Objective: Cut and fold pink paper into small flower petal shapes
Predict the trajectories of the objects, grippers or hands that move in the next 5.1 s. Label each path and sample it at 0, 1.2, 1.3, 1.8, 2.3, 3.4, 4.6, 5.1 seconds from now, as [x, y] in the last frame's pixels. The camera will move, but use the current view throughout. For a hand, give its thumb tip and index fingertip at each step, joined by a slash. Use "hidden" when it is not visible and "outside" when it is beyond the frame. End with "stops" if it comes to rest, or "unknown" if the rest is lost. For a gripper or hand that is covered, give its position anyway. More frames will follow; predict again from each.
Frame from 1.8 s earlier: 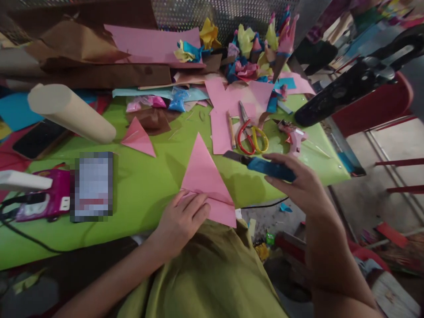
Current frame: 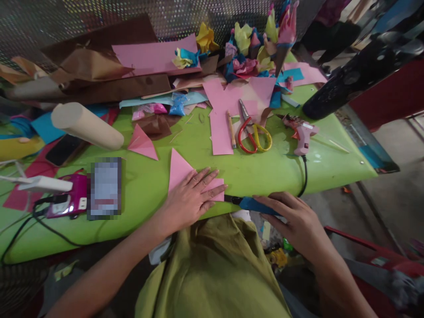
blue utility knife: [256, 206] [253, 213] [252, 213] [242, 217] [268, 211] [234, 216] [203, 225] [237, 159]
folded pink paper sheet: [189, 179] [196, 181] [196, 182] [196, 180] [195, 178] [198, 181] stops
left hand: [214, 202]/[227, 185] [211, 196]/[224, 179] [205, 196]/[219, 180] unknown
right hand: [266, 211]/[255, 199] [259, 219]/[250, 204] [261, 219]/[251, 205] [250, 222]/[240, 209] [273, 219]/[267, 203] [244, 220]/[236, 205] [217, 226]/[207, 213] [245, 166]/[242, 147]

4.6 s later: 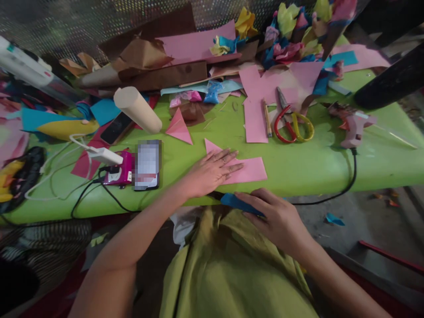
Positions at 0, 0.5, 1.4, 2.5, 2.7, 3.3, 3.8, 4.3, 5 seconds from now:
blue utility knife: [237, 203] [287, 136] [239, 95] stops
folded pink paper sheet: [229, 166] [230, 167] [225, 174] [215, 100] [207, 97] [206, 104] [222, 132] [218, 143] [201, 138]
pink paper offcut strip: hidden hidden [226, 120] [225, 112] stops
left hand: [230, 175]/[244, 165] [226, 175]/[237, 157] [216, 118]/[211, 92] [211, 111]/[212, 119] [202, 106]/[203, 112] [199, 106]/[188, 97] [223, 122]/[227, 110] [227, 121]/[229, 127] [198, 103]/[199, 107]
right hand: [249, 208]/[237, 196] [287, 149]/[285, 129] [247, 131]/[249, 133] [226, 104]/[229, 112] [236, 99]/[244, 115] [241, 105]/[249, 115] [241, 125]/[248, 133] [235, 107]/[239, 116] [282, 126]/[287, 115]

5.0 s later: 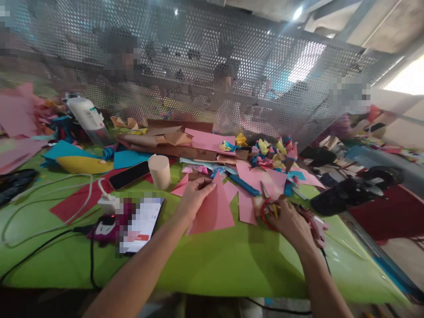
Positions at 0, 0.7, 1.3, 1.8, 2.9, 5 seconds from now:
folded pink paper sheet: [214, 210] [213, 212] [214, 213] [214, 214] [215, 215] [214, 221]
red and yellow scissors: [270, 206] [292, 203] [245, 210] [243, 213] [241, 212] hidden
right hand: [271, 212]/[274, 204] [294, 212]/[277, 196] [242, 213]/[232, 200] [240, 217]/[228, 205] [237, 216]/[228, 203] unknown

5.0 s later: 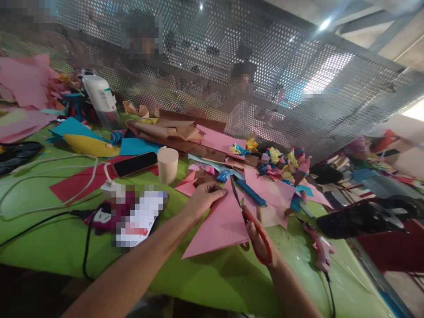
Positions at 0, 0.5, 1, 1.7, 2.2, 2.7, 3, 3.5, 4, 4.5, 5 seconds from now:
folded pink paper sheet: [220, 226] [220, 226] [221, 225] [223, 214] [219, 204] [218, 206] [219, 207] [219, 207] [219, 207] [220, 207] [213, 195]
red and yellow scissors: hidden [249, 222] [249, 223] [254, 211] [252, 215] [247, 221] [247, 222] [247, 222] [247, 220] [254, 211] [259, 212]
left hand: [230, 191]/[223, 195] [230, 191]/[223, 195] [229, 191]/[222, 196] [233, 192]/[228, 194] [230, 192]/[225, 192] [231, 191]/[226, 192] [230, 193]/[227, 193] [230, 193]/[227, 194] [230, 193]/[227, 193] [231, 192]/[226, 192] [219, 179]/[215, 181]

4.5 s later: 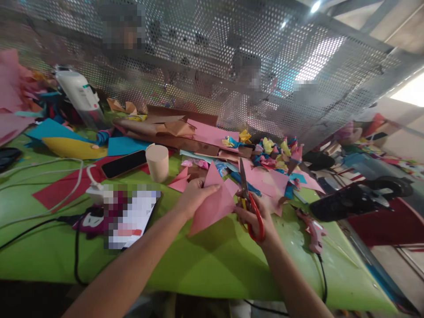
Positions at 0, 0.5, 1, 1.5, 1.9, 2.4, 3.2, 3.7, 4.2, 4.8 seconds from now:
folded pink paper sheet: [213, 202] [206, 190] [219, 199] [240, 188] [227, 204] [214, 242] [219, 239] stops
red and yellow scissors: [248, 203] [253, 204] [260, 206] stops
left hand: [223, 186]/[219, 187] [211, 174]/[207, 176] [223, 184]/[221, 181] [233, 203]/[233, 184] [222, 208]/[216, 187] [204, 244]/[202, 213] [207, 248]/[209, 245] [201, 246]/[210, 236] [201, 250]/[209, 245] [203, 257]/[209, 243]
right hand: [235, 207]/[237, 195] [254, 205]/[250, 195] [234, 204]/[235, 213] [248, 199]/[258, 211] [247, 216]/[242, 204] [243, 257]/[230, 259] [240, 243]/[238, 244] [241, 241]/[236, 233] [240, 244]/[233, 242] [241, 245]/[237, 228]

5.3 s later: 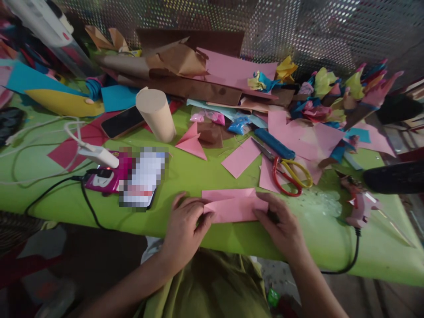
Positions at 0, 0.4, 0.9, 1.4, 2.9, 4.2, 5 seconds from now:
left hand: [211, 211]/[211, 217] [207, 208]/[210, 193] [205, 207]/[210, 206] [205, 205]/[210, 205] [206, 200]/[209, 201] [226, 244]/[235, 215] [215, 240]/[228, 218]
right hand: [257, 210]/[255, 198] [252, 210]/[245, 206] [250, 209]/[242, 202] [251, 208]/[243, 202] [251, 208]/[246, 201] [252, 211]/[246, 204] [252, 242]/[246, 220]

